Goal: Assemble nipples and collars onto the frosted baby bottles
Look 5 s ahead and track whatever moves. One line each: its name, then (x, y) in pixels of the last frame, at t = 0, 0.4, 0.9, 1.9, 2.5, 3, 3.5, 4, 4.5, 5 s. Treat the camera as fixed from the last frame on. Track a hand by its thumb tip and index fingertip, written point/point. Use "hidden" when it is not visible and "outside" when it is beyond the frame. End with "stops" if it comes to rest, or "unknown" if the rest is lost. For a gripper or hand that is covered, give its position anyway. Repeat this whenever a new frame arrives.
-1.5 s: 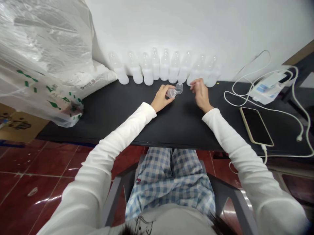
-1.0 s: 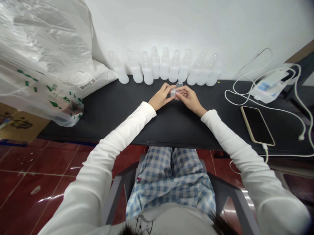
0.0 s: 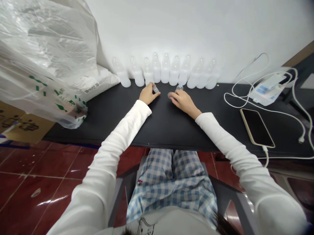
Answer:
frosted baby bottle: (203, 78) (203, 78) (202, 78) (199, 76) (169, 92) (165, 87) (166, 88) (166, 85) (178, 86) (207, 82)
translucent collar ring: (209, 70) (209, 70) (209, 69) (209, 68) (184, 89) (177, 86) (176, 97) (180, 98) (180, 104) (177, 107)
clear silicone nipple: (212, 63) (212, 63) (213, 64) (214, 64) (196, 76) (183, 85) (183, 93) (183, 99) (183, 105) (182, 107)
clear bottle cap: (212, 63) (212, 63) (213, 64) (214, 64) (190, 88) (183, 85) (179, 94) (182, 99) (184, 106) (183, 107)
left hand: (159, 93)/(155, 87) (159, 94)/(155, 89) (172, 96)/(171, 85) (184, 93)/(179, 77) (177, 98)/(169, 88) (162, 79)/(158, 86) (163, 79)/(159, 86) (160, 79)/(158, 85) (178, 96)/(173, 82) (184, 112)/(186, 104)
right hand: (171, 97)/(169, 97) (174, 91)/(169, 88) (204, 71)/(211, 59) (203, 59)/(209, 62) (188, 78)/(186, 86) (186, 85)/(181, 79) (186, 89)/(184, 78) (175, 101)/(178, 99) (177, 88)/(178, 83) (203, 82)/(212, 76)

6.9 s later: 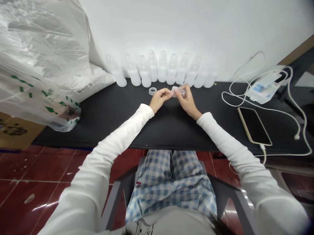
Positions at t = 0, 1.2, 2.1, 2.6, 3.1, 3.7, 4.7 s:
translucent collar ring: (175, 91) (174, 93) (174, 95) (173, 96) (165, 96) (168, 94) (166, 101)
clear silicone nipple: (180, 92) (179, 93) (179, 95) (178, 96) (170, 94) (173, 93) (167, 101)
clear bottle cap: (181, 92) (181, 93) (181, 93) (180, 96) (174, 94) (186, 97) (187, 94)
left hand: (175, 93)/(172, 96) (175, 91)/(174, 96) (174, 87)/(173, 98) (174, 85)/(169, 98) (165, 90)/(162, 96) (167, 87)/(168, 94) (168, 93)/(163, 100)

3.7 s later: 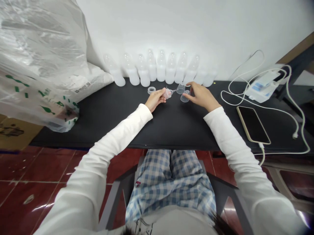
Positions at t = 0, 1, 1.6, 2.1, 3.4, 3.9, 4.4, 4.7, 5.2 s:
translucent collar ring: (167, 93) (165, 100) (151, 99) stops
clear silicone nipple: (172, 92) (166, 101) (166, 98) stops
clear bottle cap: (185, 97) (187, 94) (187, 94) (183, 95) (179, 96) stops
frosted baby bottle: (189, 76) (189, 76) (189, 76) (189, 76) (190, 70) (172, 92) (163, 95) (158, 97) (157, 91)
translucent collar ring: (194, 67) (194, 67) (194, 67) (194, 67) (199, 63) (186, 86) (176, 92) (172, 94) (173, 92)
clear silicone nipple: (196, 60) (196, 60) (196, 60) (196, 60) (204, 60) (193, 82) (183, 90) (178, 93) (179, 93)
clear bottle cap: (196, 60) (196, 60) (196, 60) (196, 60) (204, 60) (194, 82) (184, 90) (179, 93) (180, 93)
left hand: (167, 87)/(168, 94) (167, 93)/(162, 99) (149, 91)/(149, 99) (156, 93)/(153, 85) (168, 100)/(167, 88) (175, 101)/(170, 84) (169, 100)/(162, 93) (164, 94)/(159, 93) (164, 91)/(160, 86)
right hand: (183, 95)/(186, 87) (171, 101)/(167, 106) (168, 98)/(166, 97) (181, 92)/(177, 90) (192, 60)/(197, 54) (187, 76)/(188, 77) (179, 85)/(177, 88) (181, 91)/(177, 85) (177, 97)/(177, 90)

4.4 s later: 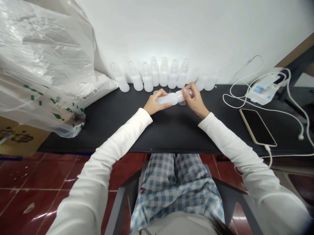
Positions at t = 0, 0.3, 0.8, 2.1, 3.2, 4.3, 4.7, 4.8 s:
frosted baby bottle: (167, 99) (163, 101) (162, 96) (162, 97) (152, 88) (207, 54) (192, 77) (192, 77)
translucent collar ring: (180, 96) (176, 98) (176, 97) (175, 98) (195, 86) (194, 97) stops
clear silicone nipple: (186, 94) (181, 98) (183, 97) (181, 98) (200, 85) (197, 94) stops
clear bottle cap: (187, 94) (182, 98) (184, 97) (182, 98) (201, 85) (197, 94) stops
left hand: (173, 104)/(166, 98) (168, 99)/(162, 97) (168, 95)/(163, 91) (154, 82)/(158, 93) (137, 77)/(144, 87) (164, 91)/(163, 91) (161, 93)/(163, 94) (161, 93)/(163, 94)
right hand: (183, 89)/(180, 92) (184, 96)/(181, 90) (181, 101)/(180, 94) (178, 103)/(176, 104) (193, 90)/(191, 85) (196, 55)/(207, 44) (185, 71)/(195, 64) (185, 72)/(195, 67)

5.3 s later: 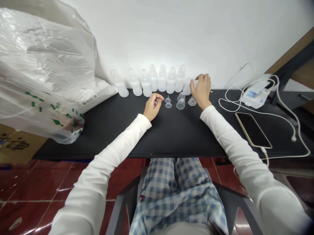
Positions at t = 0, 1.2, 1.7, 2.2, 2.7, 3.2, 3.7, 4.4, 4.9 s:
translucent collar ring: (192, 102) (171, 105) (164, 106) (165, 103) (170, 102) (168, 105) (144, 99) (144, 102) (146, 102)
clear silicone nipple: hidden (177, 105) (169, 104) (170, 102) (172, 103) (170, 104) (178, 101) (163, 107) (163, 107)
clear bottle cap: hidden (179, 105) (173, 103) (193, 101) stops
left hand: (160, 100)/(163, 100) (170, 103)/(166, 108) (164, 96)/(160, 105) (165, 99)/(162, 104) (171, 104)/(168, 105) (168, 102)/(164, 104) (144, 91)/(141, 98) (141, 97)/(140, 99) (147, 94)/(147, 94)
right hand: (189, 80)/(194, 78) (171, 105)/(175, 106) (178, 107)/(171, 109) (192, 99)/(192, 95) (171, 105)/(176, 108) (171, 108)/(173, 110) (178, 105)/(176, 98) (174, 96)/(168, 93) (178, 75)/(180, 72)

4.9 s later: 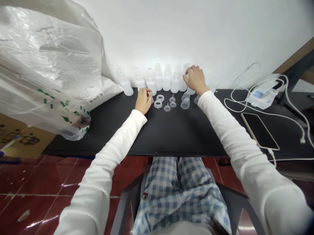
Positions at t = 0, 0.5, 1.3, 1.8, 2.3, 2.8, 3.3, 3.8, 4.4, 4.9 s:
frosted baby bottle: (184, 84) (185, 82) (197, 87) (175, 95) (171, 101) (164, 98) (167, 99) (164, 96) (154, 86) (145, 86)
capped nipple and collar assembly: (186, 69) (190, 68) (217, 80) (193, 95) (187, 102) (180, 96) (179, 107) (158, 140) (176, 122) (185, 110)
left hand: (152, 93)/(151, 93) (167, 109)/(165, 102) (171, 104)/(170, 99) (170, 98)/(162, 93) (170, 95)/(165, 97) (154, 88)/(156, 96) (156, 91)/(158, 97) (152, 90)/(154, 96) (154, 91)/(151, 89) (149, 91)/(139, 88)
right hand: (183, 74)/(185, 71) (183, 73)/(186, 65) (214, 72)/(215, 75) (195, 86)/(196, 95) (191, 93)/(191, 103) (186, 104)/(182, 101) (183, 107)/(182, 98) (163, 138)/(157, 126) (172, 125)/(167, 118) (178, 113)/(178, 107)

